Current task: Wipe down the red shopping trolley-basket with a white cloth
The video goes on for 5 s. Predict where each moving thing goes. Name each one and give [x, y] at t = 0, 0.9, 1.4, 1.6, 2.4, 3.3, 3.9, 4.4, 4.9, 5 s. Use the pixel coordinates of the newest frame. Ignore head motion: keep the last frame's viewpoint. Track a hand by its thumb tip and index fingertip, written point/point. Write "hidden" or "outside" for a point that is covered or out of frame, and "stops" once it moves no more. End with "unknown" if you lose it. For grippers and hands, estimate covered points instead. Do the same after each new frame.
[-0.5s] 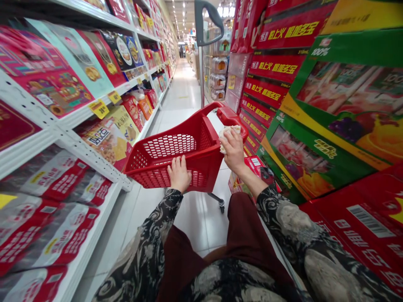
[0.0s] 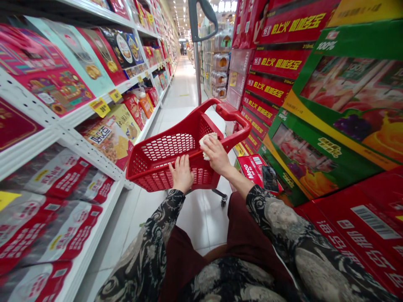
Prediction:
red shopping trolley-basket: [186, 155] [184, 153] [182, 155] stops
white cloth: [207, 143] [202, 145] [197, 147] [193, 150] [189, 154] [184, 159] [177, 172] [186, 174] [193, 183] [197, 165]
left hand: [190, 171]/[186, 156] [185, 176]/[179, 160] [181, 178]/[175, 163] [183, 180]/[178, 163] [175, 190]/[168, 172] [175, 194]/[170, 177] [170, 202]/[166, 180] [168, 202]/[169, 181] [179, 199]/[179, 177] [185, 196]/[184, 175]
right hand: [209, 152]/[201, 147] [203, 154]/[194, 149] [197, 155]/[188, 150] [196, 157]/[187, 151] [193, 162]/[183, 153] [186, 165]/[177, 159] [183, 182]/[173, 175] [191, 185]/[183, 176] [195, 192]/[185, 184] [199, 176]/[193, 165]

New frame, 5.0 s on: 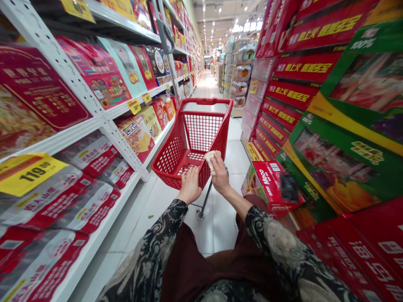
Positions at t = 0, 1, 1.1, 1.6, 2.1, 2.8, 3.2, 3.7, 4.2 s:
white cloth: [212, 159] [213, 169] [212, 170] [221, 159] [209, 165] [219, 161] [223, 176] [213, 174] [191, 173]
left hand: [196, 188]/[198, 168] [196, 179]/[200, 167] [198, 178]/[202, 166] [183, 176]/[182, 164] [183, 174]/[187, 170] [188, 175]/[187, 164] [185, 178]/[188, 165] [186, 190]/[182, 170] [183, 197]/[178, 178]
right hand: [213, 170]/[208, 158] [216, 180]/[206, 174] [216, 179]/[206, 172] [220, 165]/[212, 159] [206, 167]/[201, 164] [220, 169]/[213, 160] [226, 188]/[217, 179] [216, 185]/[207, 178] [196, 184]/[186, 179]

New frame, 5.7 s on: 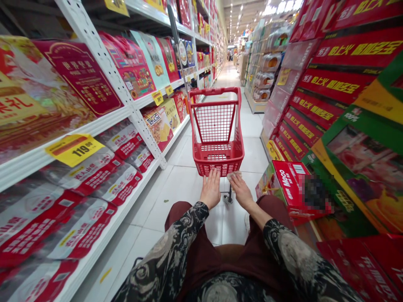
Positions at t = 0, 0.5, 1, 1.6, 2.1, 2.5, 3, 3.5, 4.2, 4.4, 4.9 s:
white cloth: [234, 174] [237, 172] [230, 163] [209, 163] [199, 163] [211, 171] [224, 156] [227, 154] [232, 158] [227, 158] [233, 157]
left hand: [216, 192]/[219, 172] [220, 188]/[226, 170] [215, 188]/[220, 170] [199, 188]/[200, 170] [194, 188]/[195, 170] [211, 178]/[215, 174] [232, 163]/[227, 155] [234, 160]/[235, 156] [229, 163]/[232, 151] [223, 165]/[228, 157] [232, 165]/[236, 156]
right hand: [236, 186]/[228, 178] [239, 182]/[232, 172] [230, 175]/[224, 166] [212, 175]/[203, 169] [202, 178]/[193, 173] [216, 183]/[209, 170] [222, 173]/[224, 153] [240, 165]/[245, 150] [235, 166]/[234, 152] [240, 168]/[236, 153] [240, 168]/[237, 153]

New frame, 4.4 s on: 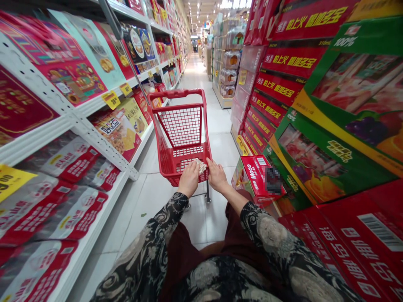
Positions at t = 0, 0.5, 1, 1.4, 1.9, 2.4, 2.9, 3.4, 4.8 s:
red shopping trolley-basket: [183, 140] [185, 140] [185, 141] [188, 140] [188, 140] [182, 140] [178, 144] [180, 149] [185, 147]
white cloth: [198, 166] [204, 164] [180, 169] [179, 167] [198, 167] [203, 163] [204, 160] [189, 157] [183, 149]
left hand: [195, 173]/[199, 164] [204, 172]/[207, 162] [179, 175]/[181, 165] [180, 173]/[185, 166] [194, 173]/[199, 166] [200, 170]/[206, 162] [201, 167]/[206, 157] [186, 163]/[190, 152] [179, 153]/[182, 143]
right hand: [211, 173]/[207, 159] [212, 173]/[208, 159] [212, 173]/[210, 158] [210, 171]/[207, 163] [217, 161]/[218, 153] [211, 169]/[207, 164] [208, 171]/[206, 162] [211, 169]/[212, 159] [218, 165]/[217, 152]

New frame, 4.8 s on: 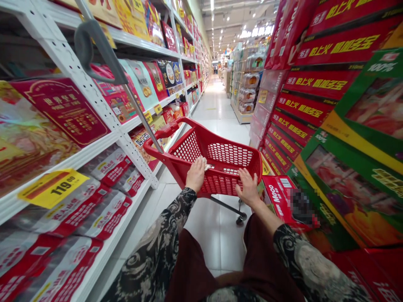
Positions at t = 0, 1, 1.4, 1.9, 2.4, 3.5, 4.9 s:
red shopping trolley-basket: [207, 163] [205, 161] [201, 159] [200, 160] [198, 160] [194, 159] [197, 166]
white cloth: [204, 164] [211, 164] [223, 168] [233, 168] [249, 179] [243, 184] [230, 191]
left hand: [201, 168]/[204, 159] [208, 170]/[211, 159] [218, 174]/[223, 163] [232, 176]/[234, 164] [213, 177]/[213, 169] [205, 174]/[206, 164] [199, 199]/[204, 185]
right hand: [238, 183]/[237, 170] [244, 187]/[247, 172] [244, 188]/[246, 171] [231, 187]/[232, 168] [249, 189]/[243, 176] [244, 194]/[236, 184] [233, 200]/[223, 195]

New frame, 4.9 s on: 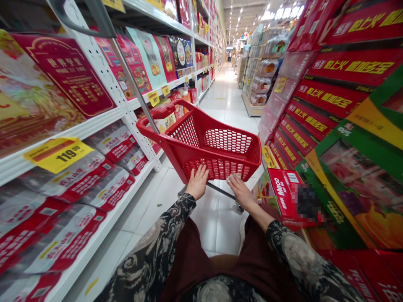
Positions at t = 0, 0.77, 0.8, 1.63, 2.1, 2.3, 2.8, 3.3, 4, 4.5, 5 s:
white cloth: [234, 178] [221, 162] [220, 162] [214, 168] [204, 156] [206, 166] [195, 153] [182, 148] [163, 138] [173, 137] [192, 158]
left hand: [202, 182]/[208, 170] [202, 184]/[206, 170] [202, 184]/[206, 170] [196, 185]/[198, 170] [191, 177]/[192, 162] [189, 179]/[190, 164] [182, 176]/[182, 162] [174, 175]/[174, 160] [163, 176]/[163, 159] [168, 176]/[168, 160] [179, 174]/[179, 160]
right hand: [236, 187]/[227, 181] [223, 176]/[214, 170] [223, 174]/[213, 168] [214, 179]/[207, 174] [205, 169]/[197, 163] [208, 177]/[200, 173] [196, 165]/[188, 159] [184, 160]/[175, 155] [162, 152]/[155, 147] [174, 154]/[164, 148] [194, 169]/[186, 165]

